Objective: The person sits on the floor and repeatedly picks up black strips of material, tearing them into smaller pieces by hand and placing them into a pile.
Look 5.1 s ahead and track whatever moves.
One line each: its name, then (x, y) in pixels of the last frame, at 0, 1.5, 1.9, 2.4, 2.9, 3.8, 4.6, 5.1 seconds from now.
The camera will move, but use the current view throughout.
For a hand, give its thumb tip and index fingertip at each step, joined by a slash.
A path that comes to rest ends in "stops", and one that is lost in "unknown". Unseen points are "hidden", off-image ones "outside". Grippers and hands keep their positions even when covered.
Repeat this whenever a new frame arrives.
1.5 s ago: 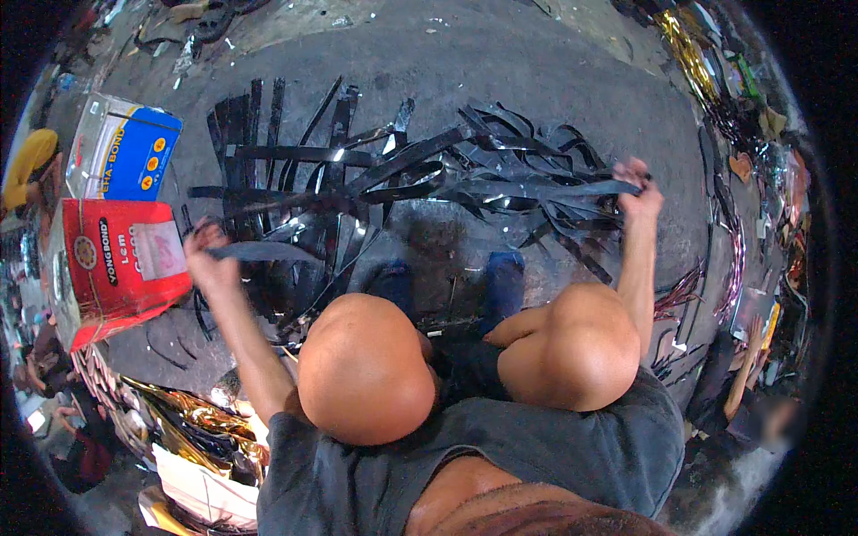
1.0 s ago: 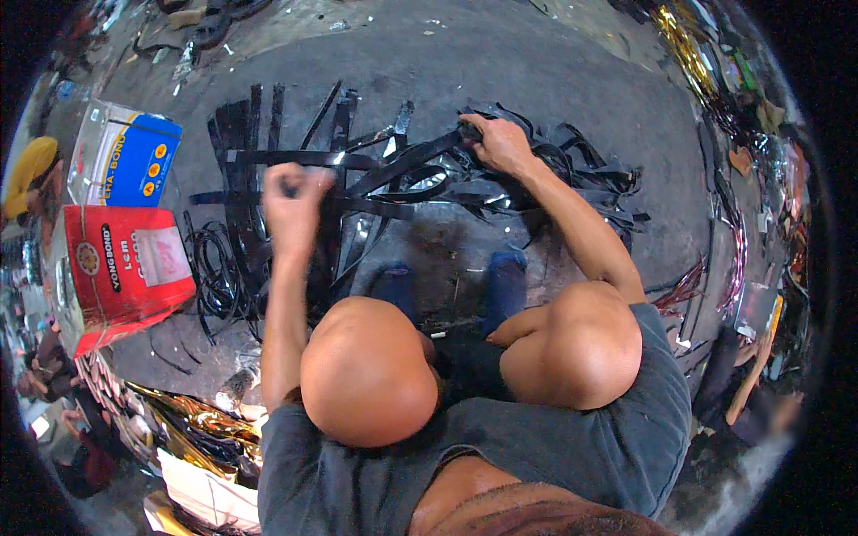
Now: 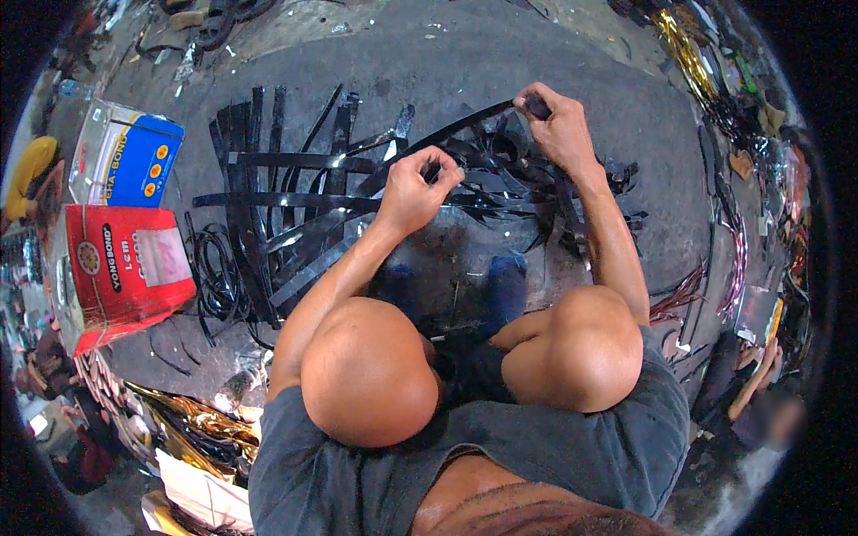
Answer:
bunch of black strips: (534, 107) (464, 180) (510, 141) (577, 90) (578, 99) (579, 148) (628, 198) (485, 92)
glossy black strip: hidden (391, 172) (466, 137) (502, 119) (521, 134) (513, 141) (258, 199) hidden
left hand: (458, 171)/(450, 173) (389, 177)/(376, 170) (475, 142)/(470, 149) (506, 119)/(488, 133) (512, 131)/(496, 144) (548, 146)/(517, 156) (137, 197)/(148, 188) outside
right hand: (526, 110)/(524, 96) (445, 187)/(463, 176) (483, 154)/(487, 158) (536, 82)/(543, 88) (527, 101)/(537, 107) (551, 144)/(540, 143) (709, 216)/(699, 198) (461, 122)/(475, 54)

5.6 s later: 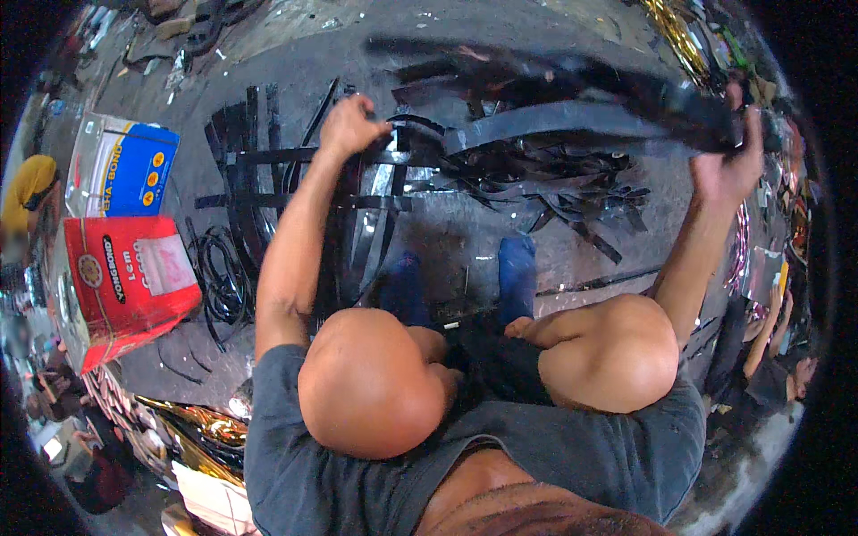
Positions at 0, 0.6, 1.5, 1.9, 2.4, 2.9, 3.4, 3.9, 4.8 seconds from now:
glossy black strip: (409, 127) (453, 102) (477, 115) (492, 111) (471, 85) (443, 94) (471, 192) (230, 203) hidden
bunch of black strips: hidden hidden hidden hidden hidden hidden hidden (664, 166) (548, 106)
left hand: (384, 126)/(368, 110) (487, 116)/(487, 84) (457, 142)/(474, 117) (431, 148)/(450, 134) (375, 102)/(380, 88) (395, 60)/(368, 68) (478, 194)/(472, 203) (156, 216)/(165, 209) (356, 99)/(337, 91)
right hand: (753, 119)/(734, 90) (470, 93)/(454, 109) (483, 102)/(472, 125) (533, 82)/(526, 77) (557, 83)/(554, 64) (506, 111)/(508, 112) (492, 172)/(488, 195) (702, 173)/(696, 161) (513, 111)/(512, 112)

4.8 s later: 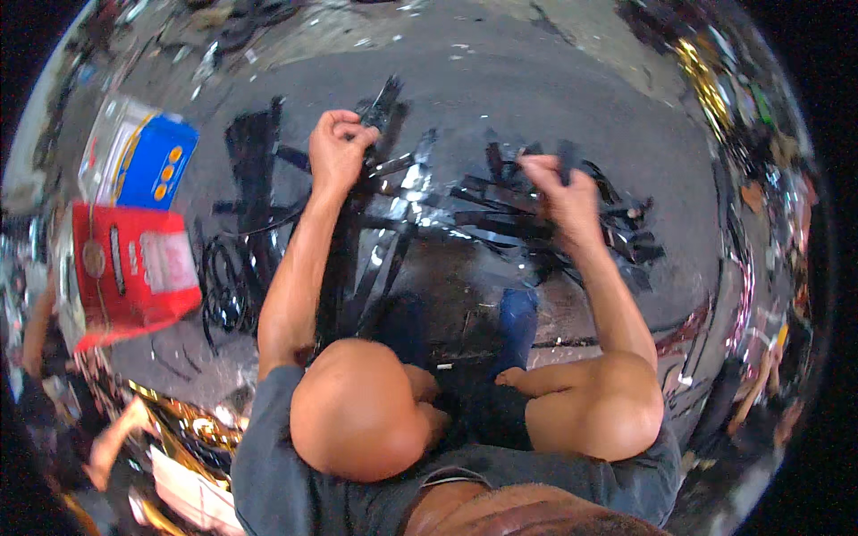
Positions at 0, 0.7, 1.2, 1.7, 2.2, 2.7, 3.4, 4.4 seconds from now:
glossy black strip: (375, 118) (516, 185) (515, 188) (476, 152) (495, 160) (419, 251) (411, 248) (338, 218)
bunch of black strips: (567, 163) (592, 184) (558, 210) (556, 226) (597, 170) (548, 211) (533, 229) (601, 210)
left hand: (374, 133)/(355, 122) (490, 208)/(486, 193) (500, 207)/(496, 190) (456, 161)/(454, 151) (484, 182)/(461, 146) (525, 230)/(500, 243) (498, 239)/(495, 237) (239, 197)/(255, 179)
right hand: (531, 166)/(530, 166) (614, 127)/(608, 136) (542, 157)/(548, 167) (569, 139)/(549, 150) (567, 158)/(560, 149) (515, 225)/(513, 200) (507, 229)/(505, 219) (658, 192)/(646, 179)

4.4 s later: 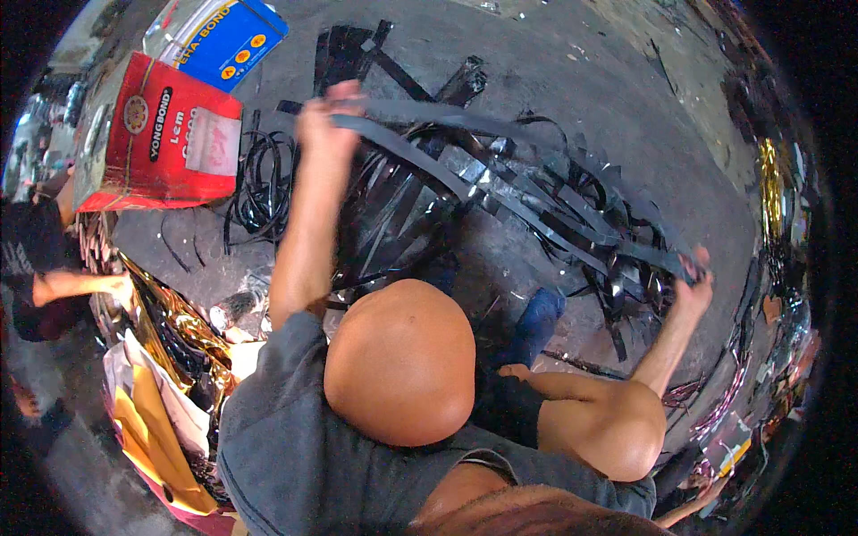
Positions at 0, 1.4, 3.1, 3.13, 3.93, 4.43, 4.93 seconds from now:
bunch of black strips: (650, 257) (675, 207) (675, 219) (677, 216) (649, 269) (663, 244) (644, 265)
glossy black strip: hidden hidden (611, 163) (618, 168) (597, 199) (587, 198) (439, 117)
left hand: (320, 96)/(343, 85) (601, 176)/(582, 178) (577, 170)/(587, 172) (582, 178)/(592, 180) (577, 191)/(586, 178) (609, 214)/(589, 219) (394, 50)/(411, 53)
right hand: (706, 267)/(701, 250) (621, 187)/(611, 187) (615, 190)/(614, 193) (615, 190)/(615, 195) (648, 199)/(638, 207) (625, 212)/(612, 218) (704, 269)/(700, 259)

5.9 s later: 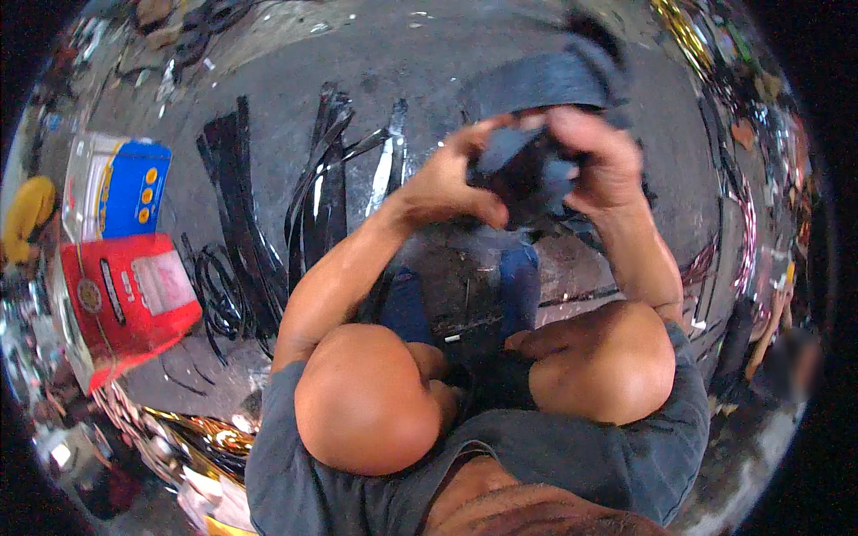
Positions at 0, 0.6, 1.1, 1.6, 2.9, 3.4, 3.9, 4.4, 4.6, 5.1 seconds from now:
bunch of black strips: (536, 147) (618, 172) (608, 165) stops
glossy black strip: hidden (314, 159) (312, 181) (444, 130) (498, 131) (465, 127) (427, 108) (392, 113) (389, 131) (407, 133)
left hand: (499, 227)/(510, 122) (321, 167)/(307, 162) (312, 191)/(298, 186) (410, 146)/(404, 134) (467, 154)/(477, 163) (421, 144)/(431, 139) (330, 145)/(325, 112) (326, 89)/(320, 60) (465, 168)/(440, 171) (462, 188)/(448, 190)
right hand: (567, 108)/(531, 93) (642, 182)/(672, 180) (556, 139)/(566, 127) (437, 151)/(435, 161) (557, 90)/(560, 103) (507, 117)/(475, 133) (535, 105)/(535, 94) (493, 157)/(496, 156) (480, 174)/(479, 180) (493, 167)/(485, 180)

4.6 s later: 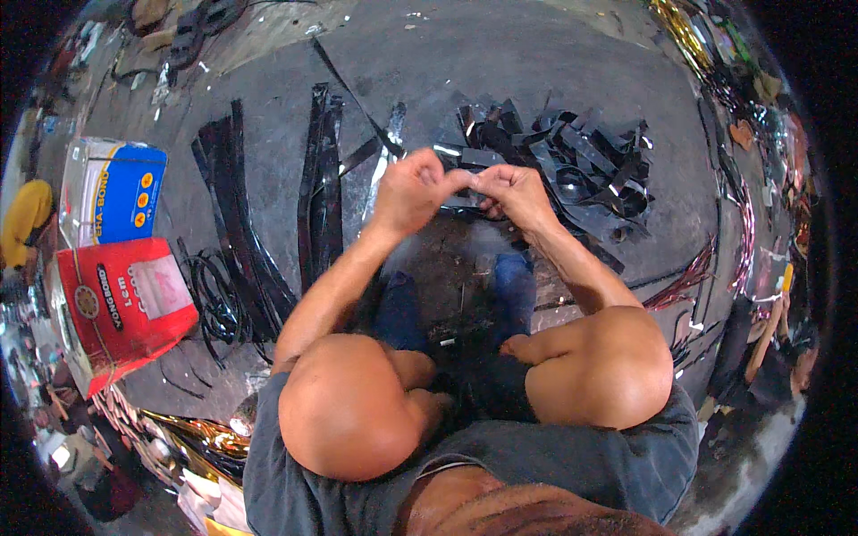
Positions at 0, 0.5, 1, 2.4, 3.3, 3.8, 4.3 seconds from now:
glossy black strip: (382, 134) (400, 137) (212, 292) hidden hidden hidden hidden
glossy black strip: hidden hidden hidden (461, 140) (242, 260) hidden hidden
glossy black strip: hidden hidden hidden hidden hidden (277, 130) (407, 120)
left hand: (459, 172)/(434, 175) (456, 194)/(442, 195) (150, 268)/(163, 271) (420, 140)/(408, 144) (149, 247)/(165, 238) (284, 140)/(271, 145) (380, 135)/(386, 118)
right hand: (475, 178)/(474, 183) (488, 172)/(480, 184) (697, 169)/(692, 169) (530, 123)/(527, 139) (717, 199)/(713, 197) (548, 137)/(552, 137) (493, 98)/(489, 103)

